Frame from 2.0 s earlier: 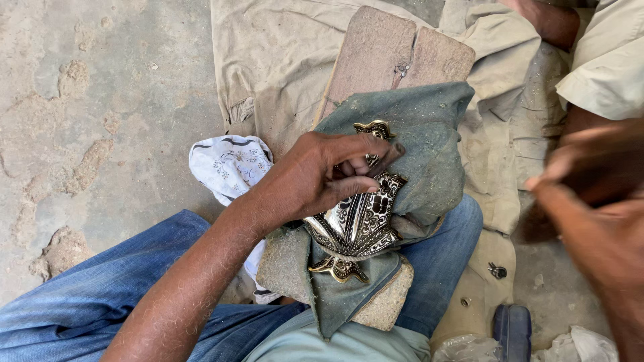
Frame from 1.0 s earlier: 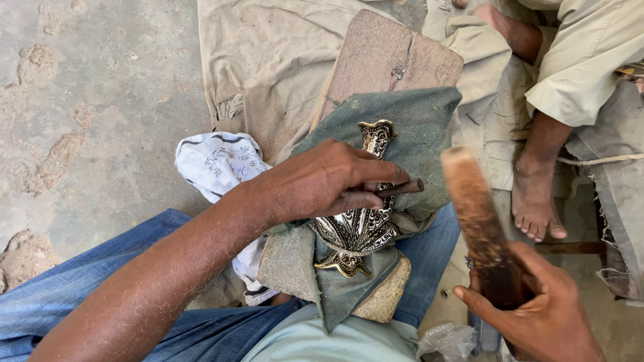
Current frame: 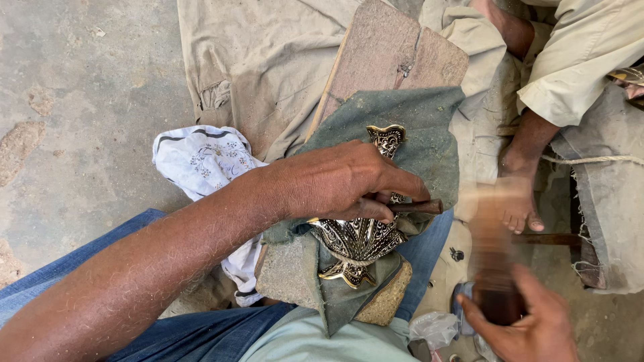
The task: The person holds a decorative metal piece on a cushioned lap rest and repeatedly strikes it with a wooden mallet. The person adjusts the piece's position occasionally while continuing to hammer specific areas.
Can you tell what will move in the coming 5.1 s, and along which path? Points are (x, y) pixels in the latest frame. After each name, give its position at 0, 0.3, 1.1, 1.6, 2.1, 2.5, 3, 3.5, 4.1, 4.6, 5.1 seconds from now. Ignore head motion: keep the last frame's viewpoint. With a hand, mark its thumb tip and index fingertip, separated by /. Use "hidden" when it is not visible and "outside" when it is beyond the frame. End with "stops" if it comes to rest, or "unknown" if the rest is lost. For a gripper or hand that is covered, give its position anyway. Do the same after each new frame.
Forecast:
wooden mallet: (495, 256) (498, 259) (571, 297) (559, 292) (556, 263) (509, 192) (496, 206) (479, 133) (464, 102) (457, 141) (440, 128)
small metal punch: (415, 207) (412, 206) (413, 213) (411, 214) (402, 174) (407, 190) (399, 154) (360, 147) (355, 144) stops
ornate black and gold metal piece: (362, 221) (362, 221) (362, 221) (362, 221) (362, 221) (362, 221) (376, 205) (360, 196) (354, 199) (348, 198) (348, 199)
left hand: (392, 225)/(428, 197) (385, 222)/(423, 201) (390, 230)/(428, 207) (391, 230)/(432, 206) (393, 201)/(404, 168) (395, 213)/(417, 182) (398, 186)/(400, 146) (378, 163)/(351, 162) (369, 160)/(352, 148) (363, 157)/(351, 139) (361, 155)/(356, 125)
right hand: (457, 305)/(475, 268) (463, 306)/(482, 281) (479, 295)/(495, 294) (465, 289)/(480, 290) (491, 269)/(517, 243) (475, 238)/(489, 217) (441, 233)/(458, 210) (503, 180)/(531, 130) (509, 171)/(516, 113) (500, 169)/(503, 114) (494, 172)/(497, 122)

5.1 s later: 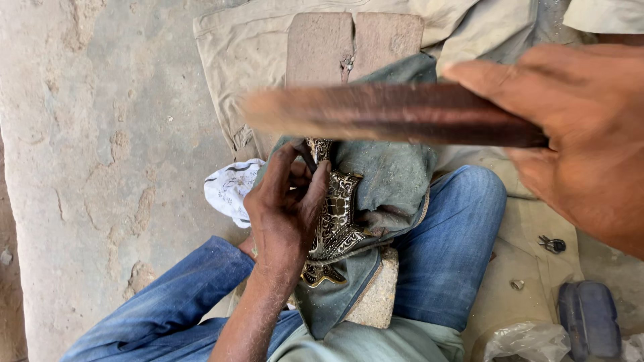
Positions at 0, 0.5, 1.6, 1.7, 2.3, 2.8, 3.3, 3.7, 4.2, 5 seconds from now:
wooden mallet: (397, 114) (412, 83) (501, 54) (438, 67) (403, 52) (492, 50) (389, 92) (423, 100) (424, 121) (508, 187)
small metal punch: (308, 157) (307, 156) (318, 151) (316, 152) (319, 151) (321, 146) (316, 150) (324, 146) (324, 149) (327, 351)
left hand: (324, 167)/(304, 143) (328, 167)/(306, 158) (340, 169)/(314, 172) (340, 165)/(314, 170) (338, 170)/(316, 157) (337, 165)/(318, 154) (332, 166)/(317, 152) (338, 166)/(323, 147) (337, 167)/(323, 144) (322, 265)/(313, 254)
right hand: (508, 141)/(470, 80) (498, 129)/(485, 60) (511, 129)/(524, 78) (526, 126)/(519, 85) (520, 131)/(507, 89) (500, 130)/(499, 80) (500, 144)/(484, 88) (502, 151)/(485, 97) (511, 171)/(500, 106) (484, 239)/(489, 204)

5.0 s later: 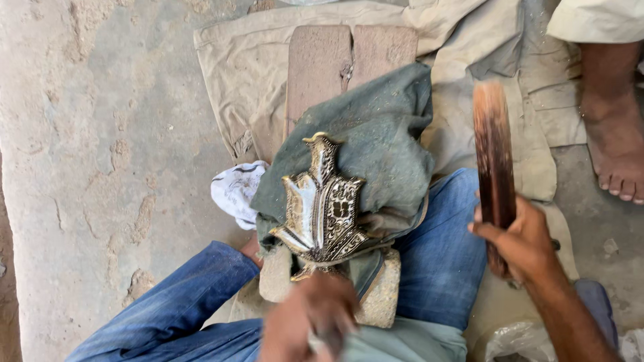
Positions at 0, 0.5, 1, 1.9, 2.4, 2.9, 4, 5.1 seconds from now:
wooden mallet: (495, 176) (495, 210) (518, 212) outside outside (641, 207) (594, 186) (551, 168)
small metal punch: (327, 332) hidden hidden (366, 121) (381, 144) (393, 146) (381, 145) (366, 133)
left hand: (321, 248)/(311, 238) (317, 262)/(311, 239) (299, 256)/(294, 229) (361, 151)/(370, 108) (367, 170)/(394, 136) (375, 173)/(398, 140) (368, 171)/(393, 136) (364, 152)/(371, 119)
right hand: (473, 226)/(478, 193) (463, 248)/(473, 222) (488, 250)/(499, 226) (540, 229)/(577, 180) (529, 240)/(563, 215) (509, 261)/(534, 225) (532, 242)/(564, 205) (570, 248)/(587, 195)

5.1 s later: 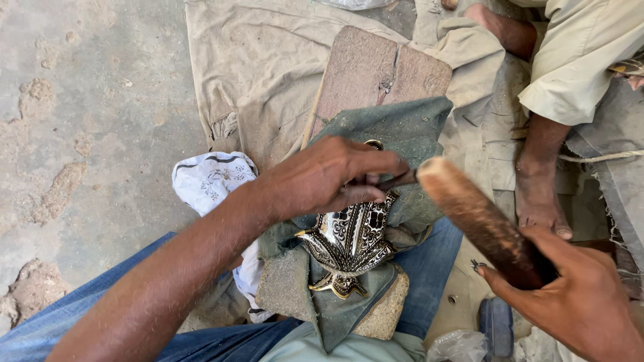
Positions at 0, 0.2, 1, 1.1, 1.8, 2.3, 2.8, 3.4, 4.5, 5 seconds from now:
wooden mallet: (488, 226) (565, 262) (390, 121) (372, 80) (389, 77) (411, 137) (448, 115) (453, 132) (511, 144) (484, 144)
small metal punch: (397, 181) (373, 157) (323, 156) (322, 153) (335, 155) (336, 158) (339, 157) (343, 158) (380, 149) (380, 151)
left hand: (393, 198)/(405, 170) (369, 187)/(369, 159) (339, 176)/(320, 152) (339, 177)/(322, 151) (345, 183)/(333, 149) (346, 183)/(336, 154) (349, 183)/(341, 148) (349, 184)/(341, 146) (371, 180)/(386, 139) (374, 179)/(389, 142)
right hand: (496, 287)/(510, 250) (544, 241)/(569, 224) (464, 142)/(419, 90) (433, 124)/(409, 61) (440, 143)/(422, 73) (462, 163)/(440, 114) (481, 152)/(465, 101) (496, 166)/(485, 118) (510, 209)/(511, 183) (508, 193)/(507, 157)

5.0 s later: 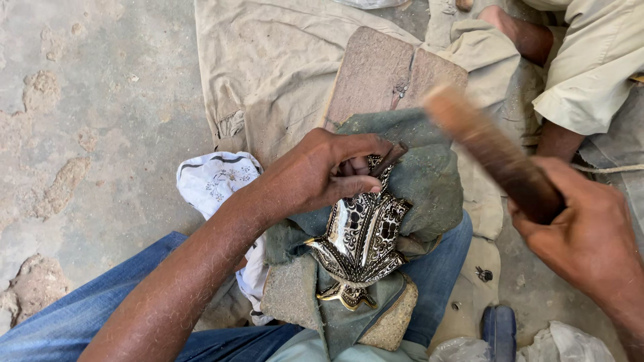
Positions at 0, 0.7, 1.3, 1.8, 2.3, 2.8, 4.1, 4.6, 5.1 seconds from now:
wooden mallet: (495, 156) (575, 125) (566, 121) (546, 120) (533, 126) (591, 213) (488, 110) (530, 87) (480, 155)
small metal punch: (387, 161) (384, 159) (381, 157) (381, 154) (384, 153) (366, 142) (358, 151) (366, 152) (364, 157)
left hand: (381, 190)/(397, 152) (377, 190)/(389, 150) (373, 186)/(388, 142) (371, 185)/(384, 141) (370, 183)/(386, 139) (363, 175)/(363, 148) (359, 178)/(362, 139) (363, 182)/(368, 142) (362, 186)/(371, 146)
right hand: (518, 207)/(519, 170) (519, 186)/(534, 146) (511, 187)/(528, 144) (513, 191)/(526, 152) (518, 200)/(529, 167) (515, 192)/(565, 169) (503, 187)/(522, 153) (504, 179)/(524, 158) (512, 201)/(516, 183)

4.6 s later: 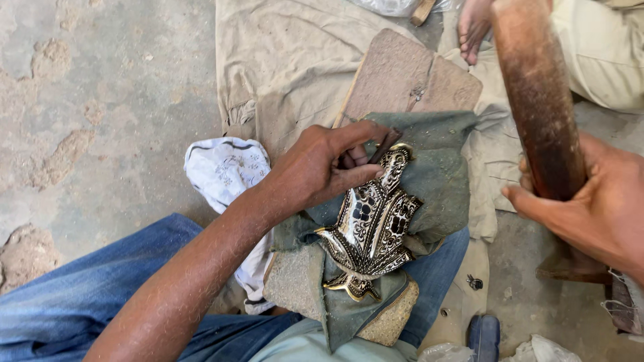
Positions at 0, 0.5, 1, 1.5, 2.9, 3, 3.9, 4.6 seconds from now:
wooden mallet: (540, 101) (484, 162) (497, 146) (564, 195) (421, 106) (445, 66) (476, 115) (469, 128)
small metal punch: (384, 147) (382, 151) (383, 154) (338, 149) (342, 146) (346, 143) (354, 144) (352, 148)
left hand: (379, 175)/(387, 137) (378, 179)/(390, 141) (379, 180)/(394, 142) (353, 175)/(337, 158) (357, 173)/(346, 143) (357, 172)/(344, 139) (360, 174)/(350, 139) (360, 175)/(354, 139)
right hand: (508, 185)/(528, 166) (511, 207)/(517, 191) (519, 203)/(530, 187) (501, 172)/(530, 161) (519, 119)/(479, 75) (506, 122)/(482, 78) (509, 143)/(479, 109) (521, 152)/(506, 106)

